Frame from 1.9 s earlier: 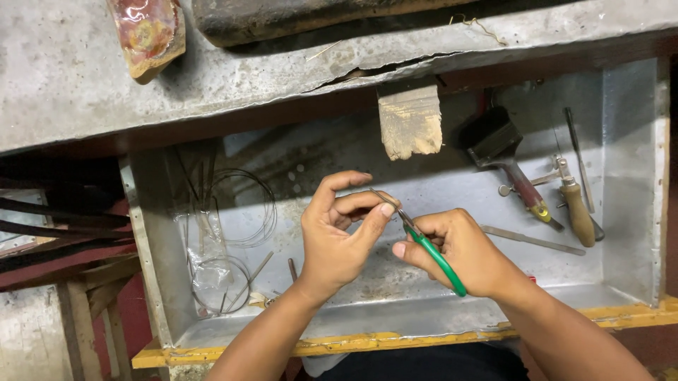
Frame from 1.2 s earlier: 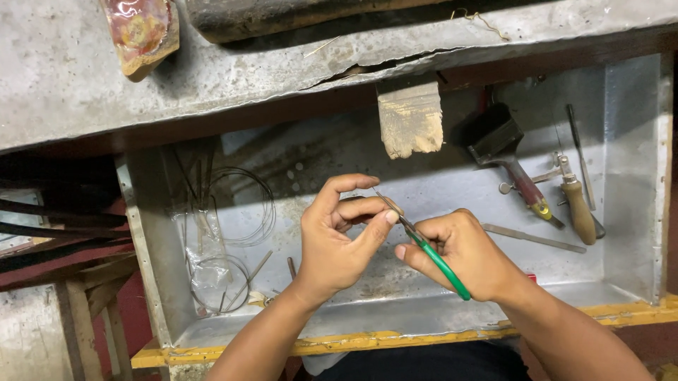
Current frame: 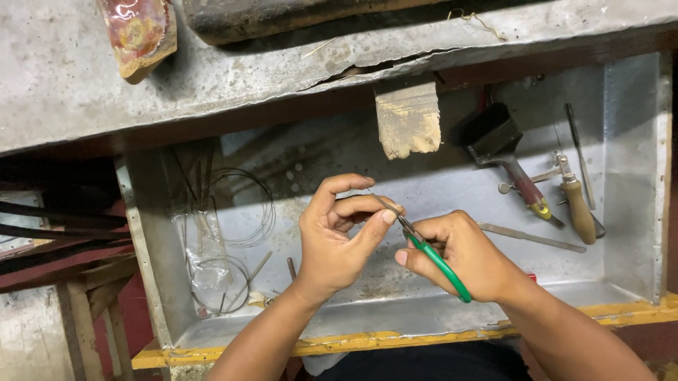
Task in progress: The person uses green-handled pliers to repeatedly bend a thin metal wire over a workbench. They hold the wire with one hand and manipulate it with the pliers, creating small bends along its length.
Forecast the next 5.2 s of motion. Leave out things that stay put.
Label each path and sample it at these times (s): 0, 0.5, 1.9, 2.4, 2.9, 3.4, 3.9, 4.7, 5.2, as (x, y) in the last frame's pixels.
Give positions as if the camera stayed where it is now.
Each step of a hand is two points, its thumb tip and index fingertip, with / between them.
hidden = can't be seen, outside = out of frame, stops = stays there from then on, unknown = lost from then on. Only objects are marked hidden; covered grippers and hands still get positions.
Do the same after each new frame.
right hand: (401, 254)/(427, 272) (399, 257)/(425, 274) (407, 255)/(434, 271) (405, 252)/(428, 268) (401, 258)/(427, 274) (406, 253)/(441, 271) (407, 252)/(435, 271) (400, 250)/(424, 267) (401, 255)/(425, 272)

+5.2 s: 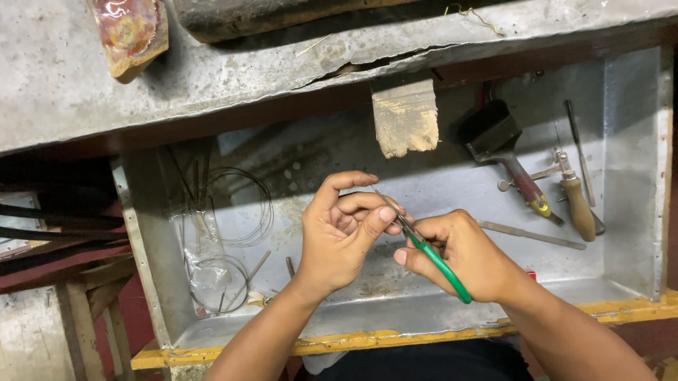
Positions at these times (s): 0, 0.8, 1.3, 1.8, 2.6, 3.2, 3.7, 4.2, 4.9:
right hand: (400, 254)/(424, 271) (401, 257)/(432, 276) (400, 255)/(430, 272) (404, 254)/(438, 274) (398, 251)/(425, 268) (400, 253)/(428, 272) (402, 246)/(432, 264) (403, 249)/(428, 266) (398, 247)/(424, 263)

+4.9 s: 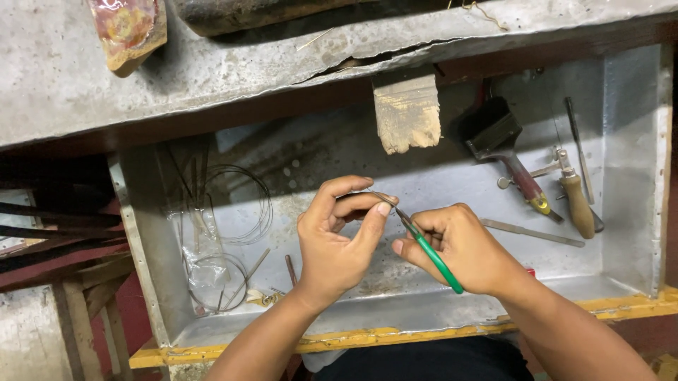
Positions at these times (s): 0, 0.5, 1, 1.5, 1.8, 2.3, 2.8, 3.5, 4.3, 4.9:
green-handled pliers: (425, 244) (428, 248) (433, 256) (430, 257) (430, 258) (437, 259) (431, 260) (436, 258) (432, 253) (429, 259)
thin metal wire: (370, 192) (373, 193) (380, 199) (373, 193) (374, 194) (378, 198) stops
left hand: (383, 203)/(373, 183) (390, 211)/(374, 180) (396, 221)/(383, 185) (385, 211)/(370, 176) (388, 213)/(373, 179) (388, 222)/(377, 183) stops
right hand: (398, 244)/(423, 261) (398, 249)/(425, 264) (398, 257)/(426, 271) (397, 259)/(424, 272) (395, 259)/(423, 274) (400, 268)/(427, 280) (401, 262)/(429, 275) stops

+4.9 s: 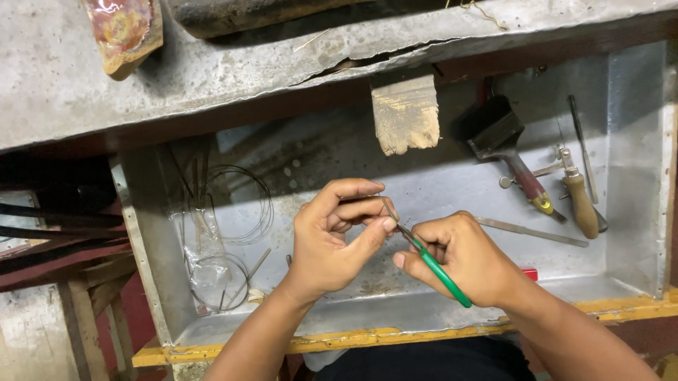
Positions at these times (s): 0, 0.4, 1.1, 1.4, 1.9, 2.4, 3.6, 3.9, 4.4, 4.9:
thin metal wire: (381, 197) (380, 197) (369, 188) (370, 189) (377, 193) (381, 195) (369, 187) (373, 189) stops
left hand: (389, 221)/(380, 185) (388, 220)/(379, 185) (383, 209)/(366, 176) (383, 207)/(363, 175) (388, 213)/(374, 180) (387, 218)/(377, 184) (382, 203)/(365, 175) (385, 206)/(368, 176) (384, 207)/(370, 180) (388, 208)/(373, 179)
right hand: (401, 259)/(432, 277) (406, 253)/(441, 274) (398, 251)/(426, 268) (400, 252)/(423, 270) (398, 255)/(424, 273) (399, 255)/(430, 274) (401, 247)/(425, 265) stops

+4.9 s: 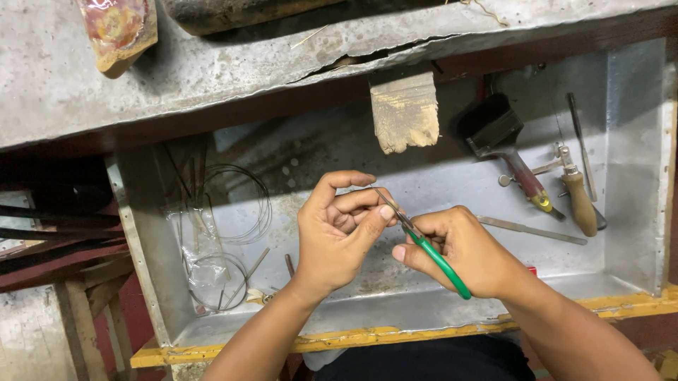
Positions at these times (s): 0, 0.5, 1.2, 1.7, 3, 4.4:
right hand: (396, 250)/(426, 266) (397, 253)/(430, 269) (406, 253)/(442, 272) (402, 246)/(430, 265) (396, 254)/(421, 268) (403, 256)/(440, 271)

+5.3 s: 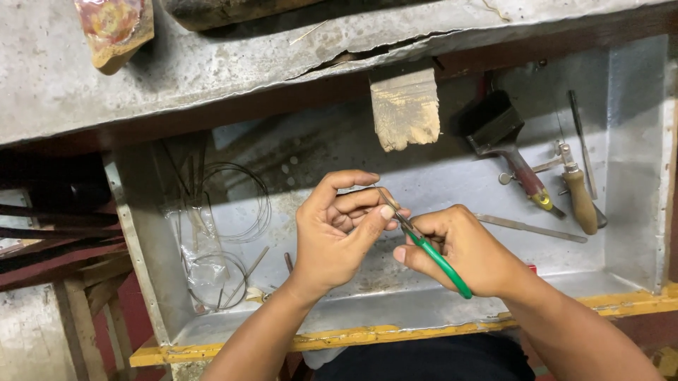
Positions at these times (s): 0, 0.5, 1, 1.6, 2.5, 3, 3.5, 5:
green-handled pliers: (430, 249) (433, 250) (430, 249) (428, 252) (425, 245) (429, 246) (434, 251) (418, 229)
left hand: (387, 210)/(376, 176) (388, 210)/(378, 177) (386, 211)/(379, 179) (384, 211)/(381, 182) (384, 203)/(376, 176) (385, 207)/(377, 176) (389, 215)/(384, 184) (378, 191)/(372, 173)
right hand: (398, 253)/(427, 267) (398, 255)/(425, 268) (396, 253)/(430, 269) (405, 251)/(441, 267) (400, 245)/(425, 263) (395, 250)/(425, 267) (399, 257)/(431, 273) (418, 230)/(434, 241)

